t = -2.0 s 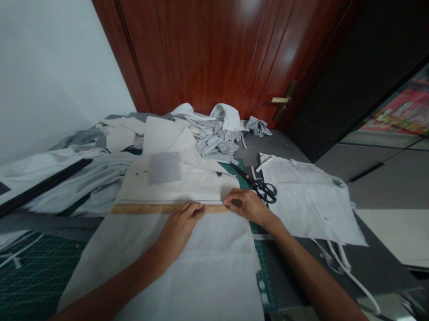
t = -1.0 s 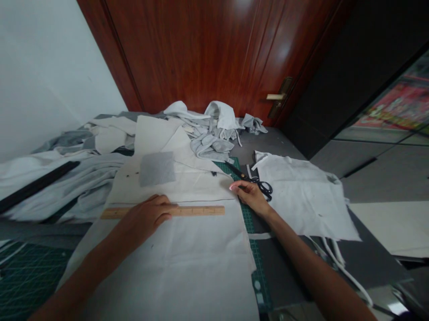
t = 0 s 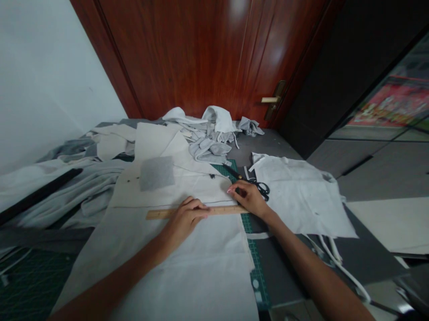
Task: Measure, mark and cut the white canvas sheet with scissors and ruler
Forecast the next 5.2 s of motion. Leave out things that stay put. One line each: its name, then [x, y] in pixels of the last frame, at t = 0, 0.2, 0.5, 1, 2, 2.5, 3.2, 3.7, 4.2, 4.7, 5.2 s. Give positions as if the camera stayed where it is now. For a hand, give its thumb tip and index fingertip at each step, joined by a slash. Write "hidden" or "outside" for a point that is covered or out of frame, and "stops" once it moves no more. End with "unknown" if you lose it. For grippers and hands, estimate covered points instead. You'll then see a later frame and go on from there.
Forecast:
pink tailor's chalk: [229, 191] [224, 198] [217, 205] [217, 206] [218, 206] [223, 205] [231, 205] [235, 205] [244, 195] [245, 189] [240, 190]
left hand: [206, 213]/[213, 215] [206, 213]/[212, 215] [204, 213]/[212, 216] [206, 213]/[212, 216] [206, 213]/[213, 215] [206, 214]/[212, 216] [207, 214]/[214, 212] [207, 213]/[213, 214] [207, 213]/[214, 214] [207, 214]/[212, 214] [204, 215]/[209, 205]
right hand: [229, 191]/[228, 192] [225, 198]/[223, 199] [219, 206]/[217, 208] [218, 207]/[216, 209] [220, 207]/[220, 209] [224, 207]/[224, 210] [234, 205]/[232, 208] [238, 205]/[237, 208] [247, 194]/[245, 194] [249, 191]/[244, 188] [242, 187]/[239, 187]

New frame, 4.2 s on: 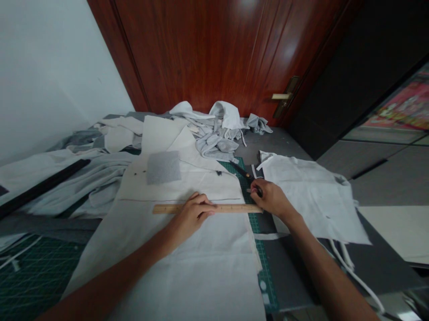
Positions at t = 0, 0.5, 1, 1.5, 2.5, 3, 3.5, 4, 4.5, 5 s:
wooden ruler: [208, 209] [207, 208] [207, 208] [205, 212] [205, 209] [205, 209] [204, 212] [194, 213] [171, 213] [154, 213]
pink tailor's chalk: [251, 193] [252, 187] [247, 188] [247, 189] [246, 189] [244, 187] [244, 188] [240, 191] [236, 194] [236, 196]
left hand: [213, 210]/[220, 211] [214, 210]/[218, 211] [210, 212]/[215, 201] [207, 215]/[208, 211] [203, 211]/[206, 208] [204, 212]/[207, 209] [204, 214]/[208, 212] [189, 214]/[193, 213] [152, 220]/[171, 210] [131, 222]/[142, 218]
right hand: [254, 192]/[252, 192] [256, 190]/[251, 186] [249, 185]/[246, 185] [249, 187]/[246, 187] [249, 189]/[245, 184] [245, 188]/[246, 187] [245, 188]/[245, 189] [242, 191]/[241, 193] [237, 194]/[237, 196] [235, 196]/[236, 198]

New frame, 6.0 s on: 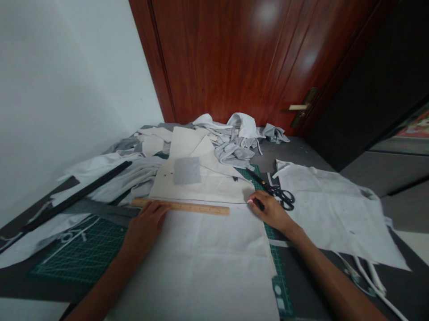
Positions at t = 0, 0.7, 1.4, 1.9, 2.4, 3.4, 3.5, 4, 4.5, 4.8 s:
pink tailor's chalk: [250, 202] [249, 203] [248, 203] [232, 227] [231, 227] [231, 224] [231, 223] [230, 223] [230, 223] [231, 219]
left hand: [163, 212]/[170, 208] [163, 208]/[155, 200] [162, 208]/[159, 204] [174, 222]/[184, 219] [171, 223]/[187, 215] [173, 223]/[184, 210] stops
right hand: [250, 202]/[250, 204] [249, 203]/[249, 205] [248, 204]/[248, 206] [232, 232]/[229, 231] [231, 230]/[229, 230] [232, 226]/[229, 226] [231, 225]/[228, 224] [231, 226]/[229, 226] [231, 226]/[229, 226] [230, 222]/[228, 222]

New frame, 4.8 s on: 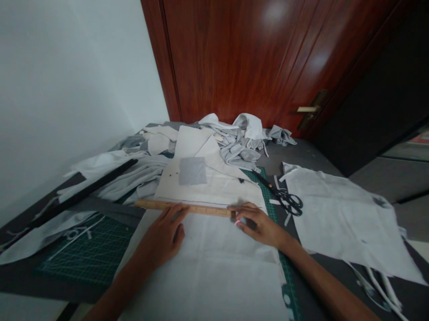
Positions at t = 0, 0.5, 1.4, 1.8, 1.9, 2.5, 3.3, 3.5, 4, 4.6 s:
pink tailor's chalk: [238, 222] [207, 205] [156, 200] hidden hidden hidden hidden hidden hidden [202, 173]
left hand: [180, 224]/[190, 208] [182, 226]/[190, 210] [178, 226]/[181, 227] [179, 226]/[183, 225] [179, 226]/[183, 225] [179, 225]/[184, 223] [180, 224]/[185, 217] [179, 224]/[185, 215] [180, 224]/[186, 212] [179, 224]/[186, 209]
right hand: [238, 225]/[235, 225] [207, 207]/[206, 209] [156, 199]/[159, 200] [159, 199]/[162, 198] [159, 199]/[162, 198] [161, 199]/[165, 196] [167, 197]/[170, 195] [170, 196]/[172, 194] [176, 200]/[178, 195] [202, 172]/[204, 172]

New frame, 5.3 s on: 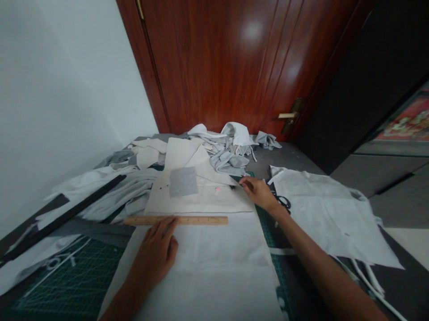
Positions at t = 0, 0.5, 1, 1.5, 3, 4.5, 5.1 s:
wooden ruler: [176, 220] [176, 221] [184, 238] [193, 189] stops
black tailor's scissors: [271, 197] [265, 194] [268, 196] [270, 196] [292, 212] [276, 216] [277, 215]
left hand: [171, 237]/[179, 220] [177, 233]/[183, 218] [190, 232]/[194, 235] [200, 182]/[201, 185] [249, 210]/[249, 214] [253, 211]/[248, 213] [253, 212]/[249, 213]
right hand: [244, 185]/[239, 184] [274, 199]/[276, 195] [276, 202]/[284, 205] [280, 203]/[286, 204] [301, 220]/[299, 214] [286, 224]/[291, 220] [286, 222]/[290, 217]

